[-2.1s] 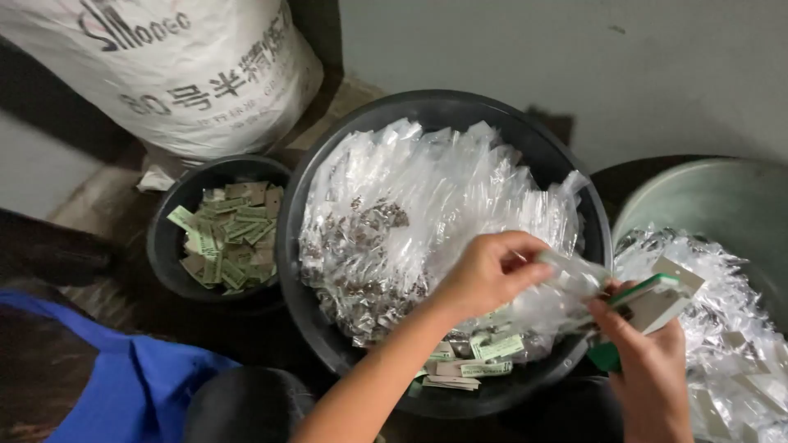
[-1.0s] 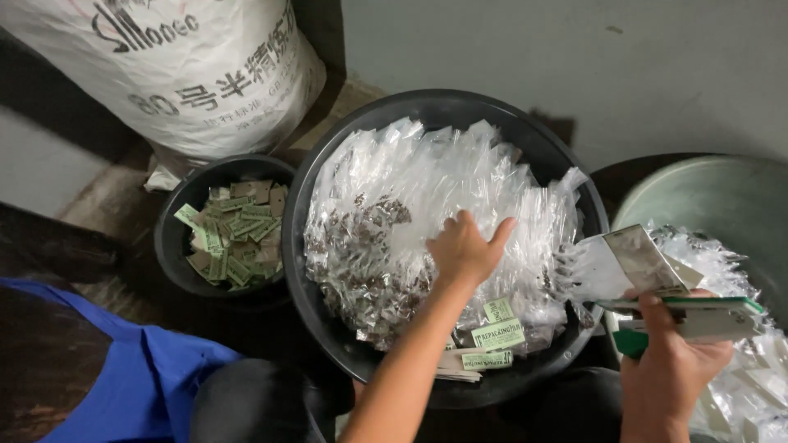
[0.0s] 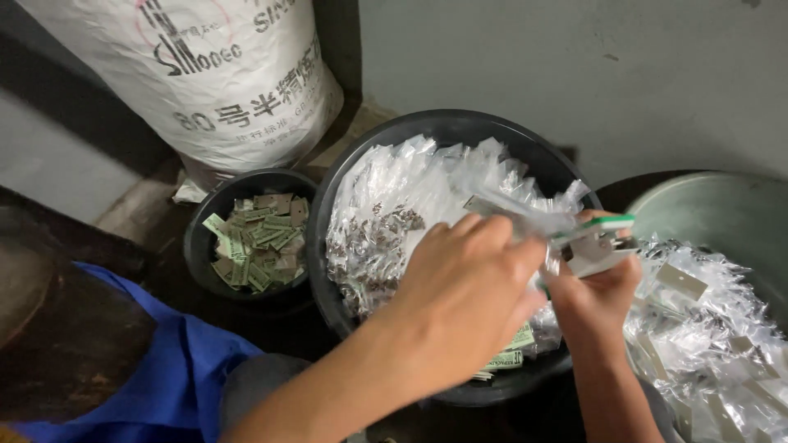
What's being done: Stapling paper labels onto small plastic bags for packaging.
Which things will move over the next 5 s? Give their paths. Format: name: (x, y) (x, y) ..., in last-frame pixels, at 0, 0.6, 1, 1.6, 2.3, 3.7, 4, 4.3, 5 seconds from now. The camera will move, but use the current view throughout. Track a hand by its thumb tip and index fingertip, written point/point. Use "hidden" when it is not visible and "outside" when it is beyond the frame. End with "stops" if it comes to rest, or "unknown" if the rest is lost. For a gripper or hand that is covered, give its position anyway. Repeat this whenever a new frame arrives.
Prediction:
green and white stapler: (596, 244) (612, 262) (616, 258) (573, 228) (554, 238) (555, 268) (550, 279) (546, 285) (539, 283)
clear plastic bags with paper header: (523, 221) (539, 275) (488, 287) (503, 289) (501, 291) (492, 277) (487, 272) (491, 269) (482, 280)
left hand: (533, 293)/(533, 266) (524, 288)/(546, 266) (493, 274)/(495, 243) (497, 280)/(487, 274) (502, 287)/(496, 282) (485, 279)/(463, 260) (511, 329)/(449, 243) (483, 298)/(480, 265) (502, 305)/(482, 212)
right hand: (545, 255)/(564, 233) (563, 279)/(582, 247) (576, 244)/(594, 237) (550, 202)/(548, 229) (541, 217)/(538, 244) (515, 281)/(530, 273) (512, 282)/(529, 269) (514, 279)/(534, 270) (511, 276)/(518, 269)

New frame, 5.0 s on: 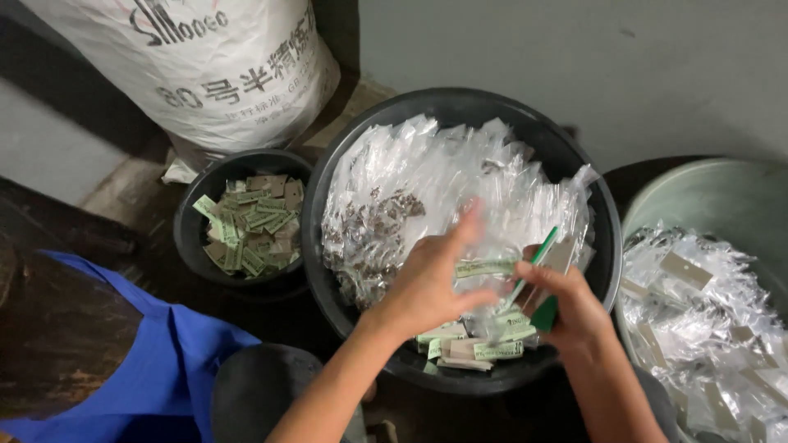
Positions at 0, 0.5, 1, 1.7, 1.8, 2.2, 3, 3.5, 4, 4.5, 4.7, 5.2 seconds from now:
green and white stapler: (544, 273) (552, 266) (561, 260) (573, 270) (545, 285) outside (755, 304) (594, 250) (620, 201) (620, 200) (622, 195) (568, 201)
clear plastic bags with paper header: (485, 271) (492, 270) (487, 268) (497, 283) (507, 300) (692, 255) (697, 303) hidden hidden hidden hidden hidden
green paper label: (513, 329) (513, 329) (513, 329) (513, 329) (513, 329) (513, 329) (515, 328) (482, 208) (566, 190) (563, 190) (566, 187) (513, 180)
small clear plastic bags: hidden hidden hidden hidden hidden hidden hidden hidden hidden hidden (449, 134) (503, 178)
left hand: (507, 298)/(489, 200) (480, 277)/(501, 256) (510, 295)/(484, 268) (499, 286)/(505, 278) (519, 306)/(519, 299) (473, 330)/(480, 307) (494, 330)/(500, 317) (507, 226)/(480, 197) (432, 151)/(439, 144) (435, 164)/(435, 164) (436, 146)/(433, 149) (515, 216)/(482, 199)
right hand: (515, 265)/(522, 258) (512, 263)/(522, 264) (503, 261)/(525, 257) (531, 279)/(546, 261) (542, 297)/(554, 287) (698, 255)/(698, 247) (734, 312)/(747, 315) (548, 256)/(553, 238) (584, 245)/(582, 201) (582, 195)/(600, 195) (583, 197)/(601, 193) (523, 197)/(538, 194)

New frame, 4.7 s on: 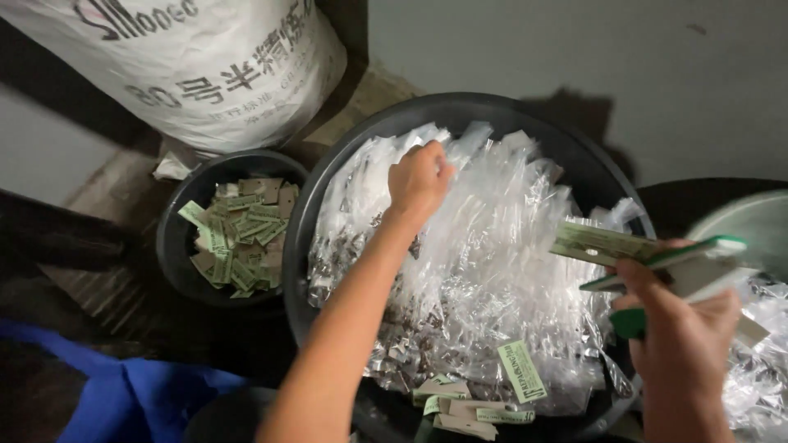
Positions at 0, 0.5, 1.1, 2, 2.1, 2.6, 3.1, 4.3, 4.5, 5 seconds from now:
green and white stapler: (677, 271) (605, 282) (670, 379) (599, 379) (597, 382) (599, 378) (602, 371) (640, 309) (637, 309) (605, 333)
green paper label: (601, 245) (534, 239) (530, 273) (522, 331) (518, 347) (506, 344) (529, 341) (546, 287) (547, 285) (517, 293)
small clear plastic bags: (461, 154) (520, 264) (554, 393) (501, 309) (501, 359) (512, 359) (506, 380) (527, 320) (531, 313) (504, 323)
left hand: (444, 167)/(440, 170) (534, 319)/(490, 286) (549, 389)/(583, 402) outside/(510, 311) (505, 414)/(521, 335) (516, 396)/(531, 362) (498, 383)/(514, 369) (457, 225)/(462, 228) (434, 227)/(430, 242) (469, 255)/(476, 260)
right hand: (623, 264)/(647, 263) (545, 268)/(566, 267) (584, 377)/(624, 338) (541, 364)/(573, 350) (537, 367)/(572, 354) (534, 368)/(573, 349) (546, 361)/(572, 346) (584, 308)/(599, 292) (589, 304)/(604, 294) (560, 320)/(581, 311)

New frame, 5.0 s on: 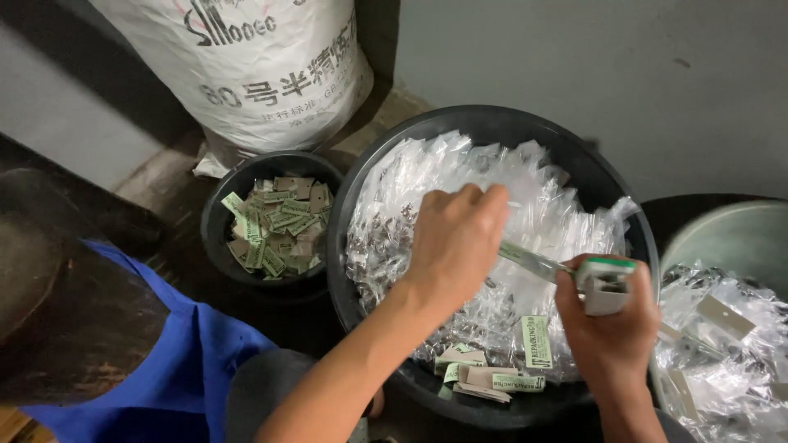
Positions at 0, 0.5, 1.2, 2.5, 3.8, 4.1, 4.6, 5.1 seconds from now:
green and white stapler: (605, 283) (665, 303) (676, 295) (653, 280) (621, 287) (631, 289) (678, 285) (593, 246)
green paper label: (529, 260) (541, 265) (535, 282) (582, 256) (528, 256) (578, 297) (517, 269) (508, 275)
small clear plastic bags: (520, 281) (528, 279) (531, 305) (554, 273) (532, 260) (545, 308) (515, 300) (508, 306)
left hand: (495, 212)/(501, 216) (545, 292)/(537, 238) (524, 295)/(523, 287) (454, 217)/(452, 221) (548, 290)/(523, 207) (538, 298)/(567, 288) (513, 294)/(511, 265) (518, 288)/(512, 271)
right hand: (567, 275)/(584, 267) (586, 279)/(623, 273) (638, 262)/(640, 259) (608, 277)/(620, 271) (555, 277)/(581, 274) (568, 305)/(593, 278) (637, 261)/(638, 255) (584, 218)/(576, 240)

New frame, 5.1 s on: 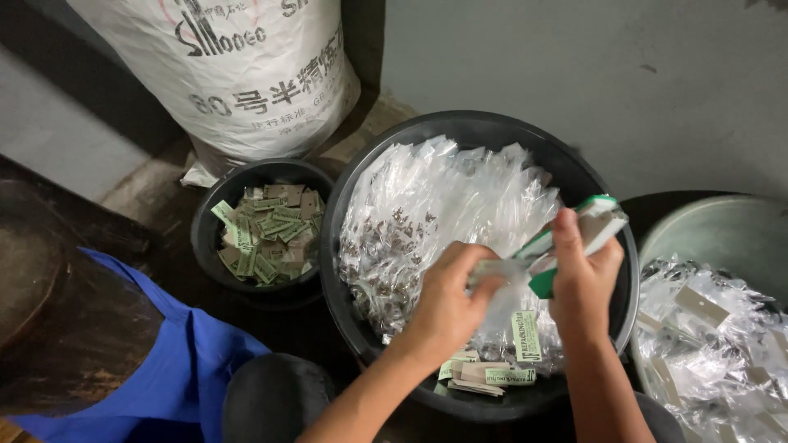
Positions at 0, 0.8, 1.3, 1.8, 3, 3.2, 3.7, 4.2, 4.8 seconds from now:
green and white stapler: (576, 237) (572, 266) (537, 294) (550, 286) (724, 387) (744, 398) (666, 271) (673, 238) (609, 270)
green paper label: (526, 335) (526, 335) (526, 335) (526, 335) (516, 347) (513, 339) (584, 252) (609, 216) (544, 252)
small clear plastic bags: (499, 298) (495, 292) (496, 281) (470, 190) (718, 348) (747, 367) hidden hidden hidden
left hand: (508, 280)/(502, 264) (492, 277)/(475, 261) (482, 285)/(475, 241) (465, 239)/(444, 178) (509, 346)/(509, 317) (502, 330)/(503, 323) (561, 256)/(554, 253) (489, 253)/(479, 258) (541, 206)/(525, 213)
right hand: (567, 211)/(560, 233) (537, 274)/(549, 265) (515, 287)/(535, 281) (518, 295)/(530, 288) unknown

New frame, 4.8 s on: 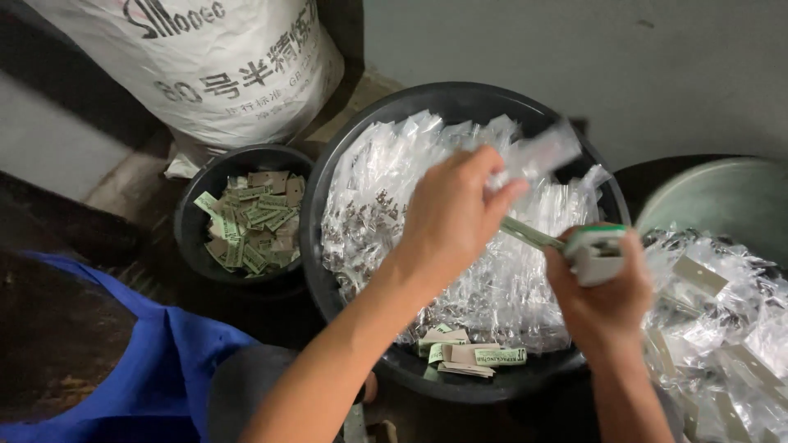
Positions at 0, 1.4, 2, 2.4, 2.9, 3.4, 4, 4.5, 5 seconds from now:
green and white stapler: (596, 253) (600, 251) (612, 235) (623, 234) (607, 236) (616, 239) (651, 261) (576, 232) (585, 236)
green paper label: (529, 235) (517, 275) (489, 264) (555, 228) (531, 230) (511, 225) (530, 257) (509, 280) (504, 255)
small clear plastic bags: (532, 160) (520, 305) (494, 293) (538, 260) (519, 260) (512, 243) (512, 284) (511, 307) (501, 286)
left hand: (519, 189)/(502, 198) (520, 281)/(514, 276) (498, 272)/(501, 256) (463, 178)/(466, 181) (443, 182)/(441, 196) (512, 266)/(476, 200) (514, 320)/(522, 275) (516, 286)/(506, 276) (492, 264)/(499, 257)
right hand: (555, 247)/(579, 236) (584, 226)/(587, 233) (574, 228)/(566, 223) (582, 234)/(589, 224) (558, 241)/(571, 231) (548, 230)/(584, 216) (570, 276)/(599, 259) (568, 206)/(562, 231) (548, 235)/(547, 237)

